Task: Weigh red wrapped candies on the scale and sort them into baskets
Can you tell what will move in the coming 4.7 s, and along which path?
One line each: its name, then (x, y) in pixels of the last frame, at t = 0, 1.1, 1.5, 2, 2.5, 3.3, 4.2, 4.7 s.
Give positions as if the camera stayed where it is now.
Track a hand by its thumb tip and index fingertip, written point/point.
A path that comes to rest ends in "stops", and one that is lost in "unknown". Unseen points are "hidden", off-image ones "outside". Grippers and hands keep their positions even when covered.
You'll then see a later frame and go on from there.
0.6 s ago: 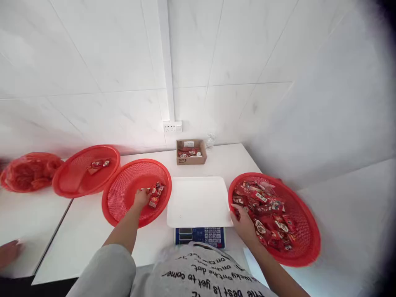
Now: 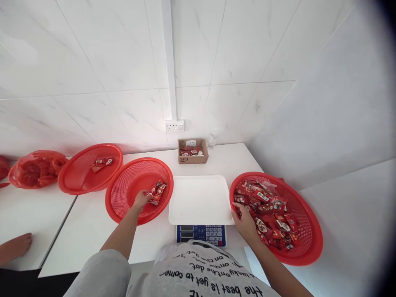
red plastic basket: (139, 191) (139, 191) (139, 191) (139, 191) (139, 191) (141, 200) (135, 214) (135, 217)
small pile of red candies: (157, 192) (157, 191) (158, 192) (157, 192) (159, 192) (155, 160) stops
left hand: (154, 195)/(149, 191) (155, 186)/(152, 181) (155, 185)/(155, 185) (154, 186)/(153, 186) (156, 190)/(152, 185) (112, 192)/(101, 194) (117, 188)/(115, 180) (118, 181)/(117, 182)

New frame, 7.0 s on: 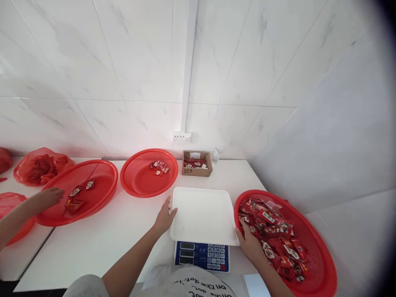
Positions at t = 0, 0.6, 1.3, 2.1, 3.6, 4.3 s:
dark red wrapped candy: hidden hidden hidden (219, 214) (206, 213) (206, 219)
orange-red snack packet: hidden hidden hidden hidden (267, 221) (272, 214)
left hand: (176, 208)/(170, 197) (193, 219)/(191, 204) (215, 226)/(213, 213) (221, 225)/(215, 205) (217, 223)/(214, 218) (211, 216)/(206, 215)
right hand: (238, 228)/(240, 220) (250, 233)/(244, 227) (255, 235)/(249, 227) (226, 214)/(223, 201) (260, 228)/(255, 221) (273, 217)/(272, 211)

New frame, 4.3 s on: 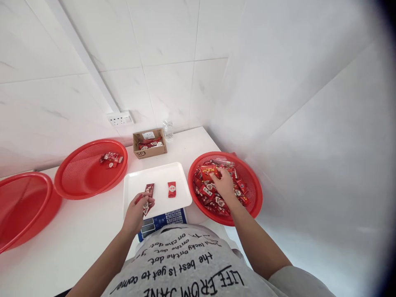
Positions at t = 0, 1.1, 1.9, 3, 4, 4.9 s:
dark red wrapped candy: (148, 198) (146, 190) (141, 197) (139, 197) (146, 200) (151, 197)
small bright red candy: (172, 189) (167, 191) (163, 202) (165, 208) hidden (167, 200)
orange-red snack packet: (210, 172) (161, 181) (157, 189) (154, 193) (153, 187) (155, 182)
red and white snack packet: hidden (225, 174) (218, 172) (174, 187) (175, 180) (173, 188)
left hand: (150, 195)/(149, 194) (167, 195)/(167, 186) (162, 208)/(162, 201) (152, 211)/(154, 197) (146, 207)/(147, 197) (148, 198)/(148, 188)
right hand: (211, 174)/(212, 168) (225, 179)/(229, 168) (214, 171)/(214, 172) (165, 206)/(163, 193) (164, 191)/(164, 182) (166, 203)/(165, 190)

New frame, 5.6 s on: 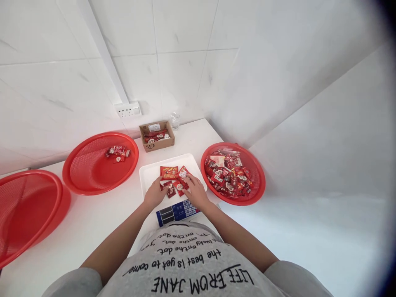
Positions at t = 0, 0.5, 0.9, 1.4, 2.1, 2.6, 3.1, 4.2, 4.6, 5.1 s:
red plastic basket: (101, 163) (101, 163) (101, 163) (102, 182) (71, 263) outside stops
red plastic basket: (26, 216) (26, 216) (26, 216) (26, 216) (16, 205) (94, 174) (96, 179) (102, 172) stops
dark red wrapped candy: (169, 189) (170, 187) (170, 190) (170, 190) (170, 190) (170, 190) (170, 190) (165, 192) (143, 188) (108, 182)
left hand: (168, 186)/(163, 177) (183, 187)/(187, 184) (157, 184)/(154, 175) (91, 199)/(75, 198) (67, 211)/(58, 211) (80, 201)/(78, 203) (120, 203)/(122, 195) (164, 190)/(167, 184) (142, 171)/(143, 162) (163, 177)/(162, 164)
right hand: (184, 190)/(183, 177) (175, 202)/(175, 194) (210, 181)/(216, 170) (207, 188)/(208, 180) stops

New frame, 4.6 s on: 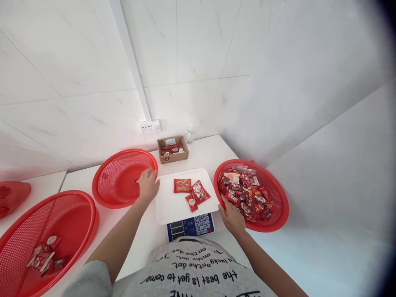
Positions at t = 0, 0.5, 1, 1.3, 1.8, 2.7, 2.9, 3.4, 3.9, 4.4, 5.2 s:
dark red wrapped candy: (157, 197) (129, 188) stops
small bright red candy: (192, 203) (192, 203) (192, 203) (192, 203) (192, 203) (183, 201) (181, 203) hidden hidden hidden hidden
orange-red snack packet: (182, 186) (179, 183) (167, 182) (170, 181) (120, 182) stops
red and white snack packet: (199, 192) (199, 192) (199, 192) (199, 192) (199, 192) (191, 192) (188, 194) (186, 198) (157, 189) (134, 181) (134, 181)
left hand: (158, 181)/(159, 172) (176, 188)/(176, 175) (165, 182)/(161, 175) (169, 184)/(166, 173) (162, 179)/(158, 171) (181, 192)/(185, 192) (176, 187)/(189, 194) (184, 193)/(187, 194) unknown
right hand: (221, 204)/(223, 197) (221, 205)/(222, 197) (221, 204)/(222, 197) (221, 204)/(222, 197) (221, 204)/(222, 197) (191, 194)/(192, 179) (188, 197)/(187, 181) (186, 200)/(185, 202) (195, 202)/(192, 200) (225, 200)/(222, 194) (240, 193)/(237, 187)

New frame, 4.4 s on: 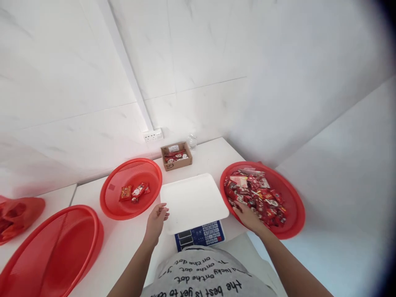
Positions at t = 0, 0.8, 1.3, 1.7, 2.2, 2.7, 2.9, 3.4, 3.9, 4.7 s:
handful of red wrapped candies: hidden (251, 195) (210, 193) (178, 198) (176, 199) (183, 201) (188, 202) (192, 201) stops
left hand: (166, 206)/(165, 204) (186, 215)/(184, 212) (185, 217)/(184, 214) (183, 222)/(183, 209) (170, 224)/(175, 215) (181, 208)/(175, 192) (189, 211)/(183, 195) (196, 217)/(188, 193) (199, 217)/(190, 193) (189, 213)/(186, 199)
right hand: (232, 205)/(229, 199) (248, 197)/(245, 191) (214, 183)/(211, 178) (198, 205)/(196, 192) (187, 207)/(183, 195) (197, 206)/(195, 196) (197, 210)/(194, 197) (201, 212)/(195, 196) (197, 207)/(197, 190) (200, 208)/(197, 192)

